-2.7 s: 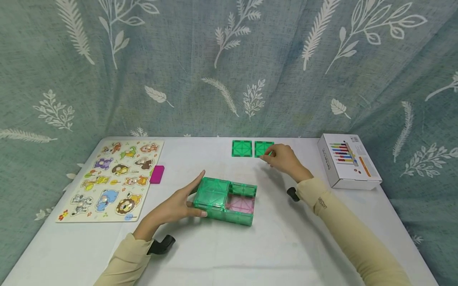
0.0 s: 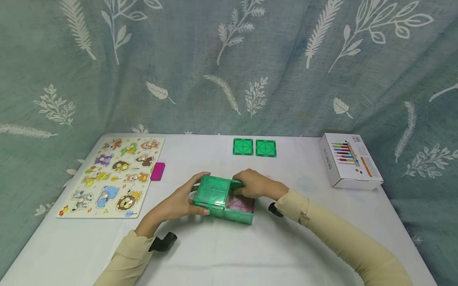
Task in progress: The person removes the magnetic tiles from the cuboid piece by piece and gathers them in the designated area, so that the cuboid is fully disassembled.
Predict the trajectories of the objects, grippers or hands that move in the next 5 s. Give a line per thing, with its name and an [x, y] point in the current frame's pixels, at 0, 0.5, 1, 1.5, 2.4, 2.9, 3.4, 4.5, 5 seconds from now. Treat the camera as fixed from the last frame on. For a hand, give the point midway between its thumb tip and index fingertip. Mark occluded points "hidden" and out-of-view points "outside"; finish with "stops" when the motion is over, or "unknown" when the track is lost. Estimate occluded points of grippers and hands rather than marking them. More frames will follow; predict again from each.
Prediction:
green square magnetic tile: [240, 186] [241, 184] [243, 182] [249, 183] [259, 182] [267, 176] [281, 163] [298, 151] [296, 149]
right hand: [225, 191] [226, 191] [228, 190] [235, 183] [248, 175] [259, 172] [279, 159] [295, 151] [294, 150]

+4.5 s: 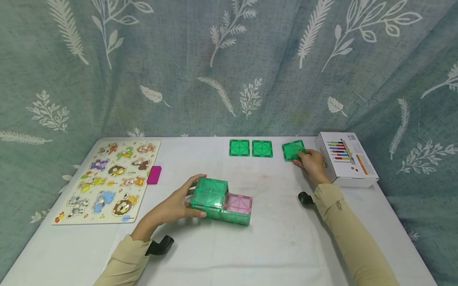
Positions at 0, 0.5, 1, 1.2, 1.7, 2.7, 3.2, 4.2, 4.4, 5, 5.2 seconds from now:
right hand: [291, 150] [290, 150] [289, 150] [289, 150] [287, 152] [287, 153] [290, 148] [255, 151] [247, 157] [225, 194] [221, 211]

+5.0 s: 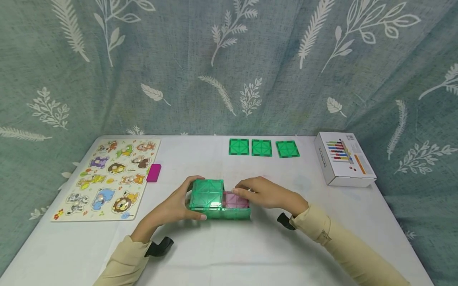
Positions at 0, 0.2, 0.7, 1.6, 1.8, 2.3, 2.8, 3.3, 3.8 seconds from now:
green magnetic tile cuboid: [207, 199] [207, 199] [207, 200] [205, 200] [205, 200] [205, 200] [204, 200] [200, 203] [197, 206]
green square magnetic tile: [235, 214] [233, 213] [232, 213] [230, 214] [231, 214] [230, 217] [230, 230] [237, 214] [243, 181]
pink square magnetic tile: [236, 202] [236, 202] [236, 202] [236, 202] [236, 202] [236, 202] [234, 205] [230, 207] [228, 212]
left hand: [197, 196] [197, 196] [196, 196] [195, 197] [195, 198] [195, 197] [194, 198] [189, 201] [185, 204]
right hand: [225, 193] [221, 209] [218, 218] [218, 219] [218, 220] [218, 221] [220, 235] [225, 218] [229, 181]

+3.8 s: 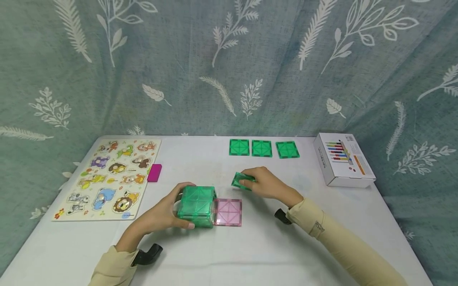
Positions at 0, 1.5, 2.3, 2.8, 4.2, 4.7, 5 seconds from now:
green square magnetic tile: [243, 181] [239, 173] [238, 169] stops
right hand: [230, 181] [227, 178] [227, 174] [226, 173] [221, 207] [222, 213] [221, 214]

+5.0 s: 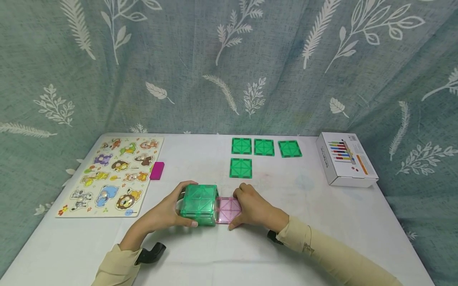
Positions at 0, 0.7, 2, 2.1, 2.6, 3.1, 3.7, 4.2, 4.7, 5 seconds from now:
right hand: [223, 213] [222, 211] [223, 212] [223, 211] [222, 210] [222, 208] [223, 205] [224, 205] [227, 205] [231, 201]

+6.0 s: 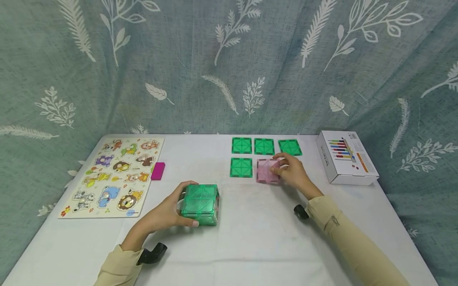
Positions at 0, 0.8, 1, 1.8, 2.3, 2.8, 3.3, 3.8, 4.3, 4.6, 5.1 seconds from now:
right hand: [263, 163] [263, 159] [264, 160] [263, 163] [263, 162] [264, 163] [265, 162] [256, 165] [240, 175] [228, 183] [210, 196]

